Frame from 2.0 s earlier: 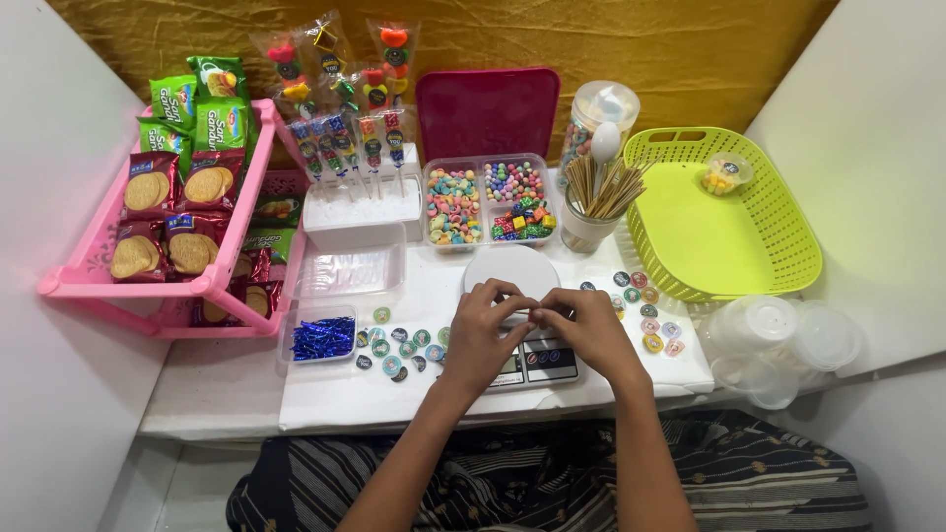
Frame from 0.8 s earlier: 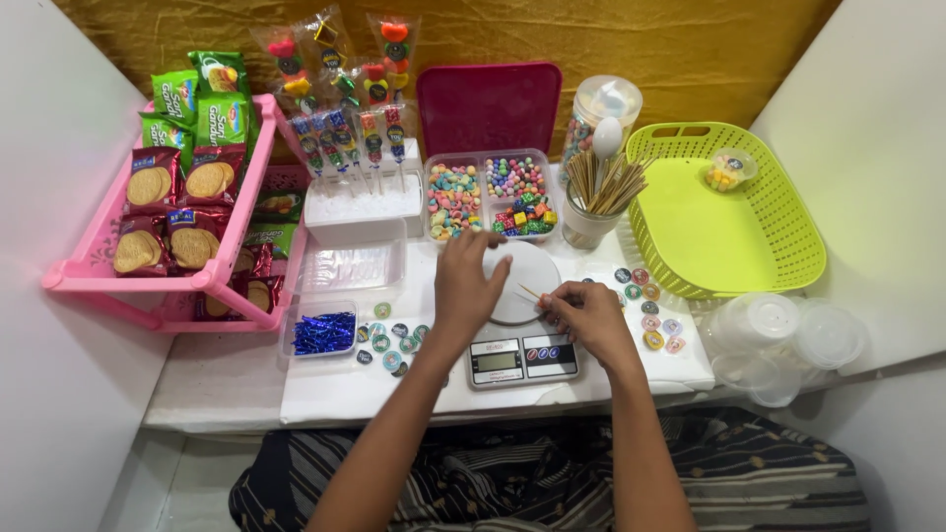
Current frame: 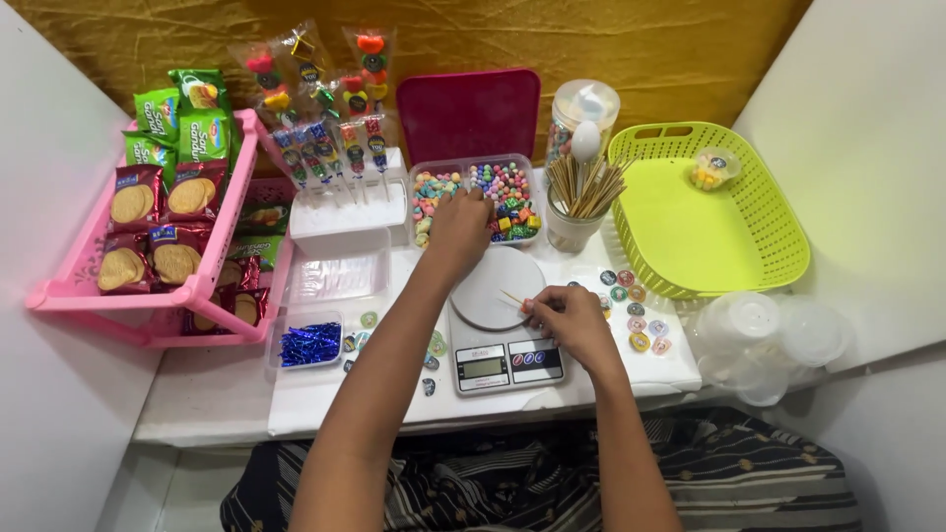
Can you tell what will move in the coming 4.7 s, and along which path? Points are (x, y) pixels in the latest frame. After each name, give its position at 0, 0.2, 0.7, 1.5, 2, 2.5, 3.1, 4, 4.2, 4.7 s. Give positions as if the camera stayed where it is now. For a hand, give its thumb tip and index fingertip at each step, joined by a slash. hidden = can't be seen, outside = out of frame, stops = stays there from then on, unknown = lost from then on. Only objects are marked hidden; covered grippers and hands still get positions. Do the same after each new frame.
wooden skewer with orange bead: (519, 303) (521, 302) (520, 302) (520, 301) (517, 299) (514, 310) (512, 314) stops
red dice bead: hidden hidden hidden (484, 260) (481, 285) (481, 299) (482, 302) (487, 312) stops
left hand: (486, 230)/(487, 220) (485, 222)/(487, 211) (487, 233)/(492, 227) (477, 264)/(493, 256) (476, 295)/(484, 276) (475, 298)/(489, 292) (475, 304)/(487, 292) (482, 316)/(493, 303) stops
right hand: (528, 307)/(528, 315) (528, 307)/(529, 314) (528, 306)/(529, 313) (526, 304)/(527, 312) (525, 303)/(524, 312) (525, 313)/(520, 322) (524, 315)/(520, 323) (520, 323)/(516, 328) stops

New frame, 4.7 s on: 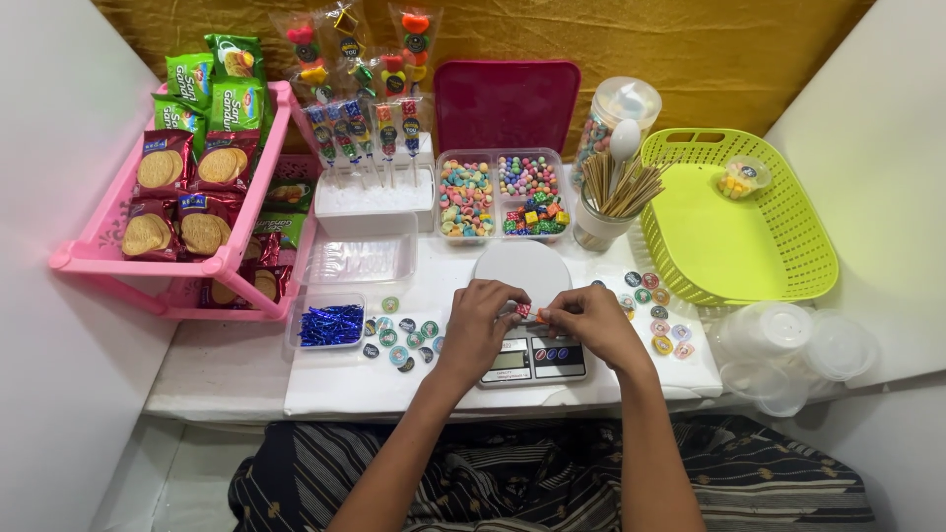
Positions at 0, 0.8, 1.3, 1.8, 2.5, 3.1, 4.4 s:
left hand: (520, 314)/(529, 302) (527, 317)/(534, 305) (527, 318)/(532, 306) (518, 313)/(524, 299) (521, 318)/(530, 287) (516, 215)/(523, 217) (537, 188)/(555, 182)
right hand: (546, 316)/(544, 323) (542, 319)/(539, 326) (553, 310)/(551, 309) (574, 316)/(570, 315) (581, 316)/(576, 314) (586, 307)/(581, 305) (586, 307)/(582, 308)

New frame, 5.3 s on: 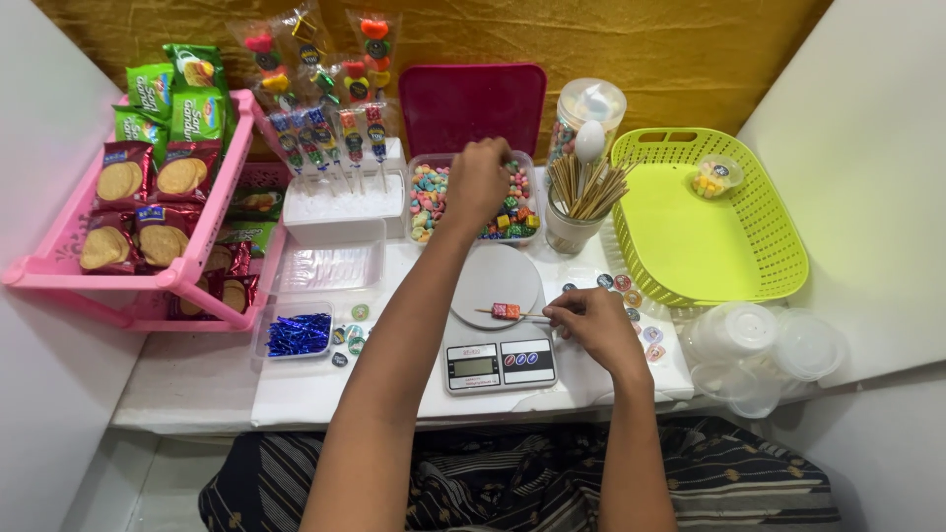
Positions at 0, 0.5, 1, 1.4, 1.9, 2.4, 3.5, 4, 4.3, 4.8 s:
left hand: (502, 173)/(506, 166) (417, 185)/(420, 181) (453, 237)/(453, 229) (471, 303)/(477, 294) (476, 314)/(482, 304) (471, 310)/(477, 302) (485, 313)/(488, 308) (487, 317)/(487, 306) (491, 319)/(489, 307) (496, 322)/(492, 309)
right hand: (550, 316)/(549, 312) (548, 313)/(547, 310) (543, 312)/(542, 304) (525, 319)/(522, 307) (521, 326)/(516, 310) (520, 324)/(516, 312) (517, 323)/(516, 313) (515, 317)/(516, 311) (511, 309)/(518, 308) (506, 309)/(515, 309)

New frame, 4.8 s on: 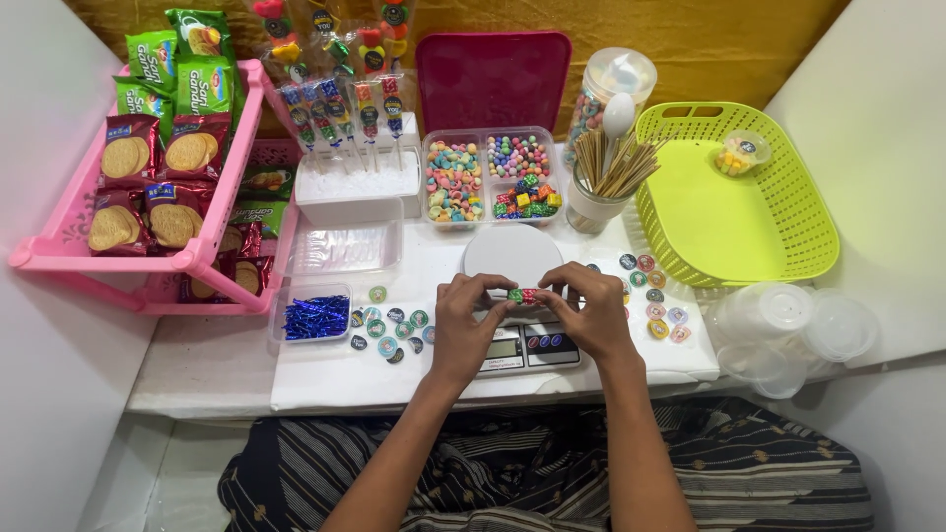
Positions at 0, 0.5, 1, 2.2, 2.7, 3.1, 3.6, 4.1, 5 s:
red dice bead: (528, 296) (522, 289) (521, 292) (528, 291) (528, 288) (532, 280) (537, 277) (532, 282) (532, 283)
green dice bead: (514, 296) (507, 289) (508, 292) (514, 291) (514, 289) (517, 280) (522, 277) (518, 283) (517, 284)
blue dice bead: hidden hidden hidden hidden hidden (512, 256) (489, 275) stops
left hand: (519, 301)/(515, 288) (507, 297)/(505, 281) (506, 296)/(506, 279) (510, 209)/(518, 207) (509, 203)/(511, 194) (504, 253)/(514, 248) (491, 283)/(495, 267) stops
right hand: (530, 287)/(539, 288) (544, 296)/(542, 282) (561, 300)/(557, 287) (571, 299)/(563, 291) (572, 298)/(563, 289) (576, 292)/(567, 282) stops

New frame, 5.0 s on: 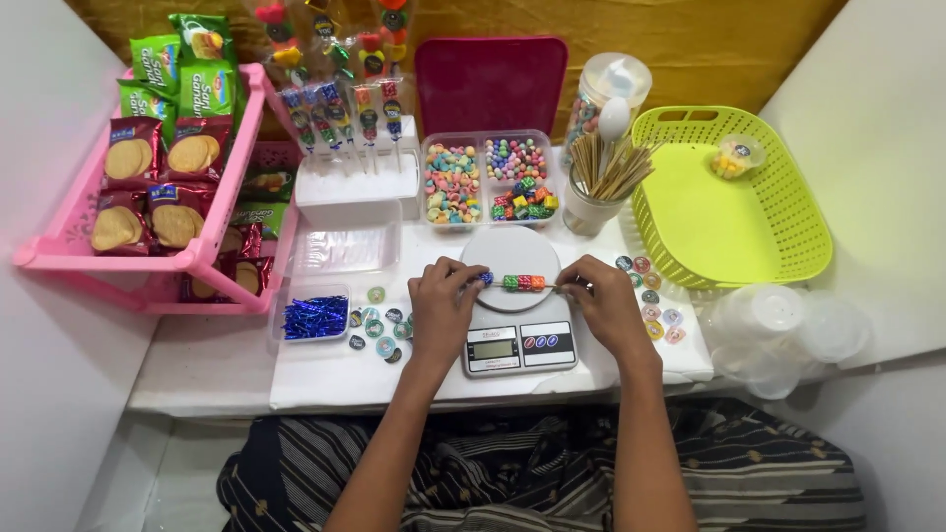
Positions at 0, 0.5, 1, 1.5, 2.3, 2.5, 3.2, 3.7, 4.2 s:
blue dice bead: (486, 278) (490, 279) (490, 282) (494, 279) (494, 289) (497, 285) (497, 291) stops
left hand: (482, 281)/(487, 270) (487, 283)/(491, 272) (489, 287)/(493, 275) (488, 290)/(491, 271) (494, 298)/(495, 280) (504, 302)/(500, 273) (508, 296)/(509, 283) (509, 295)/(510, 282) (512, 297)/(511, 273)
right hand: (564, 287)/(556, 282) (559, 283)/(553, 283) (555, 286)/(549, 284) (558, 288)/(551, 285) (541, 294)/(540, 279) (534, 294)/(532, 280) (530, 299)/(530, 279) (523, 295)/(524, 282) (517, 296)/(516, 281)

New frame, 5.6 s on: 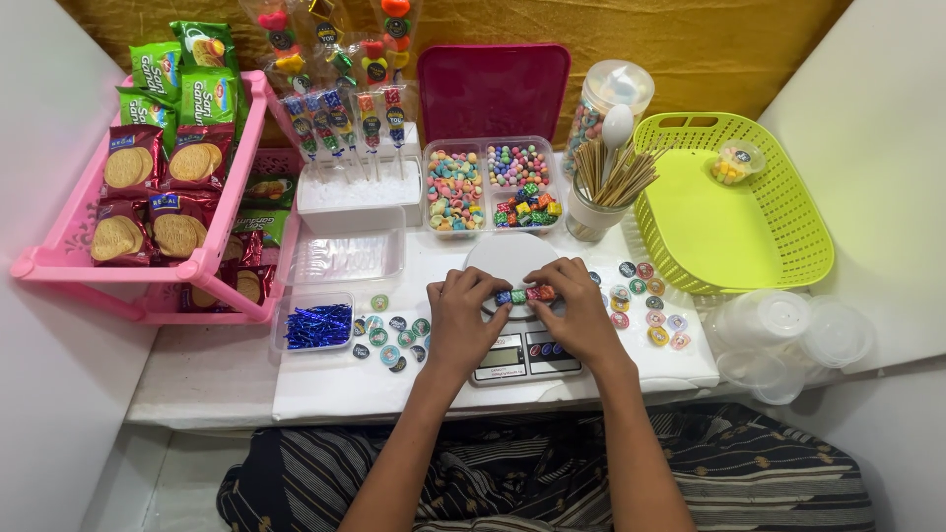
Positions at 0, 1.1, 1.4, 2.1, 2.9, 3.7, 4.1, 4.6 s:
small clear plastic bag: (346, 259) (346, 259) (346, 259) (346, 259) (382, 256) (378, 245) (377, 256) (366, 259)
left hand: (509, 306)/(510, 288) (509, 305)/(511, 288) (511, 305)/(511, 280) (361, 248)/(366, 237) (337, 238)/(339, 239) (340, 210)/(351, 226) (340, 220)/(347, 242) (349, 215)/(357, 231)
right hand: (529, 303)/(523, 285) (549, 304)/(541, 289) (549, 303)/(540, 279) (560, 286)/(559, 269) (564, 282)/(563, 268) (563, 281)/(563, 269) (549, 277)/(547, 269) (354, 306)/(355, 263)

